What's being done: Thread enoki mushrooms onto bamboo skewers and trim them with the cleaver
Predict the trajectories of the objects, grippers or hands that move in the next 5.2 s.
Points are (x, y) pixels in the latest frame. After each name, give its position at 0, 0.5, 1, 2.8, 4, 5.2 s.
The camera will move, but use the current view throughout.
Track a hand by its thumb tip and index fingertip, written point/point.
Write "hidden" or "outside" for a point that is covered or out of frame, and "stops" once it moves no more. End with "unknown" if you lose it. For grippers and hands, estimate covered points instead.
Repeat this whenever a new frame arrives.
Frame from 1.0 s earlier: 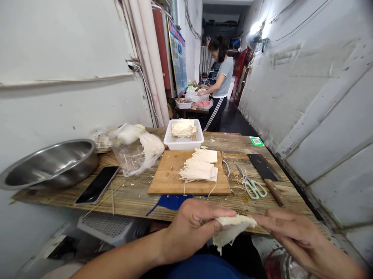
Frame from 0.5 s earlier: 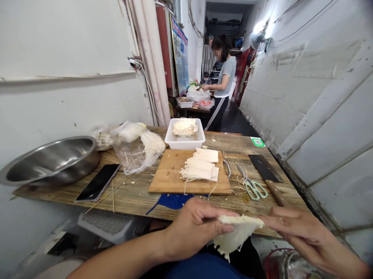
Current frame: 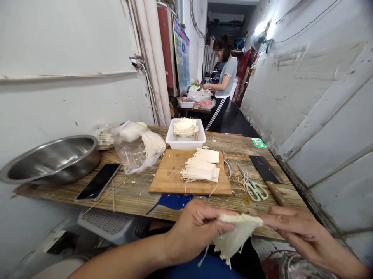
enoki mushroom bunch: (237, 233) (237, 239) (227, 220) (223, 203) (221, 192) (213, 195)
bamboo skewer: hidden (259, 222) (249, 218) (241, 200) (241, 195) (234, 190)
left hand: (237, 228)/(244, 220) (239, 225)/(247, 219) (234, 220)/(235, 209) (224, 197)/(226, 191) (218, 182)/(218, 183) (228, 190)/(222, 190)
right hand: (276, 225)/(253, 217) (270, 224)/(251, 216) (262, 227)/(244, 215) (246, 203)/(235, 204) (247, 195)/(237, 196) (239, 192)/(233, 199)

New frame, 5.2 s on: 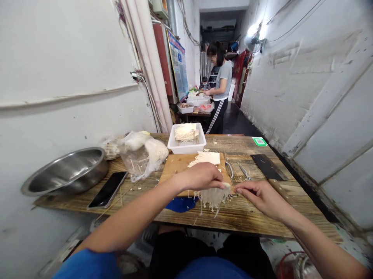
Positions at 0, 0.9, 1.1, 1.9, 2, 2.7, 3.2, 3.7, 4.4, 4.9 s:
enoki mushroom bunch: (214, 195) (216, 183) (214, 186) (205, 176) (198, 167) (182, 126) (186, 130) stops
bamboo skewer: (233, 188) (236, 183) (236, 182) (227, 175) (218, 166) (190, 125) hidden hidden hidden hidden
left hand: (226, 189)/(222, 189) (206, 158)/(212, 156) (210, 174)/(211, 172) (197, 171)/(201, 167) (189, 168)/(192, 161) (177, 177)/(180, 173) (176, 179)/(179, 174) (199, 180)/(201, 171) (212, 185)/(216, 167) (210, 184)/(216, 167)
right hand: (237, 190)/(233, 197) (241, 186)/(236, 191) (239, 185)/(235, 192) (234, 180)/(229, 182) (225, 169)/(219, 169) (187, 126)/(189, 126) (199, 133)/(201, 134) (243, 181)/(244, 183) (233, 173)/(235, 170) (241, 171)/(241, 172)

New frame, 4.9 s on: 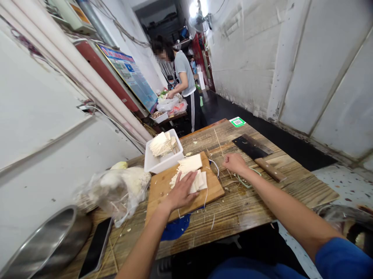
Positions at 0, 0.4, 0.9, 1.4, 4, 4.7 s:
enoki mushroom bunch: (190, 182) (190, 182) (190, 182) (188, 184) (167, 209) (167, 210)
bamboo skewer: (221, 149) (217, 149) (198, 168) (193, 170) (203, 191) (203, 192)
left hand: (197, 193)/(197, 172) (190, 189)/(198, 172) (190, 189)/(192, 172) (190, 186)/(196, 176) (162, 200)/(163, 194) (164, 203)/(164, 196)
right hand: (225, 164)/(226, 164) (224, 160)/(225, 162) (207, 175)/(207, 179) (199, 177)/(196, 175) (224, 195)/(202, 189) (227, 198)/(205, 192)

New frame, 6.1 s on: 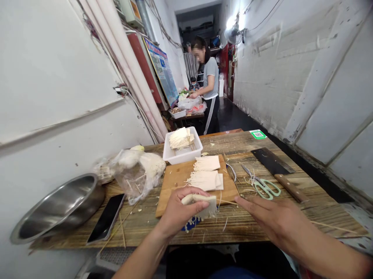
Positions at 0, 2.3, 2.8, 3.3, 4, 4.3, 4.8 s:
enoki mushroom bunch: (202, 205) (213, 211) (216, 212) (219, 215) (219, 219) (221, 219) (224, 219)
bamboo skewer: (231, 202) (234, 205) (240, 203) (239, 209) (239, 213) (239, 211) (244, 216)
left hand: (209, 203)/(207, 198) (221, 209)/(220, 201) (224, 208)/(226, 197) (226, 214)/(227, 206) (227, 218)/(228, 211) (228, 219)/(230, 212) (232, 228)/(235, 217)
right hand: (258, 214)/(234, 199) (253, 213)/(233, 206) (264, 214)/(241, 204) (264, 218)/(240, 205) (255, 216)/(235, 212) (258, 218)/(235, 207) (257, 223)/(235, 214)

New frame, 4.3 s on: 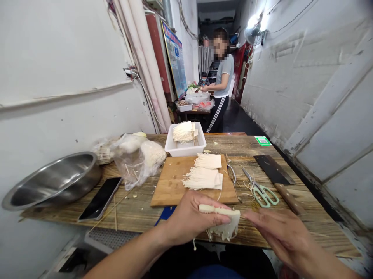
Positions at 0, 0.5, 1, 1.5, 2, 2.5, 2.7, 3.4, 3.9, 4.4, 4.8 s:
enoki mushroom bunch: (223, 220) (227, 221) (228, 229) (231, 223) (233, 215) (233, 220) (235, 222) (236, 228) (235, 230) (239, 222) (237, 221)
bamboo skewer: (242, 215) (248, 221) (248, 226) hidden hidden hidden hidden (261, 220) (262, 221) (265, 219) (259, 217)
left hand: (231, 222)/(232, 214) (236, 231)/(238, 220) (238, 235)/(238, 226) (241, 233)/(244, 208) (228, 209)/(232, 203) (230, 215)/(232, 212) (232, 217)/(235, 215) (241, 221)/(242, 214) (241, 224)/(246, 222) (243, 231)/(244, 200) (240, 218)/(242, 210)
right hand: (261, 225)/(239, 210) (259, 230)/(240, 217) (260, 234)/(241, 225) (261, 227)/(241, 220) (264, 220)/(249, 210) (264, 226)/(249, 224) (264, 227)/(249, 227) (267, 227)/(249, 208) (278, 229)/(257, 219) (273, 224)/(256, 214) (266, 223)/(252, 222)

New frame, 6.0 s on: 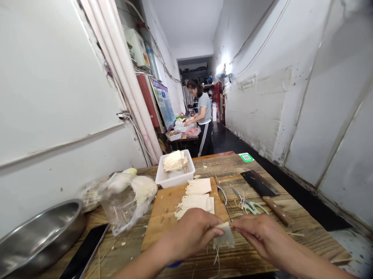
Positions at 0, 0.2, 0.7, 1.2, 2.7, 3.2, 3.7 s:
enoki mushroom bunch: (223, 234) (225, 235) (226, 243) (224, 244) (222, 230) (219, 234) (212, 221)
bamboo skewer: hidden hidden hidden hidden (239, 222) (238, 223) (232, 212)
left hand: (225, 231)/(222, 241) (227, 232)/(223, 242) (229, 243)/(229, 246) (229, 235)/(226, 242) (212, 218)/(211, 225) (215, 223)/(214, 224) (213, 220)/(212, 215)
right hand: (237, 229)/(228, 237) (239, 231)/(234, 243) (243, 239)/(238, 250) (239, 237)/(234, 247) (245, 225)/(233, 224) (244, 227)/(232, 227) (235, 215)/(229, 221)

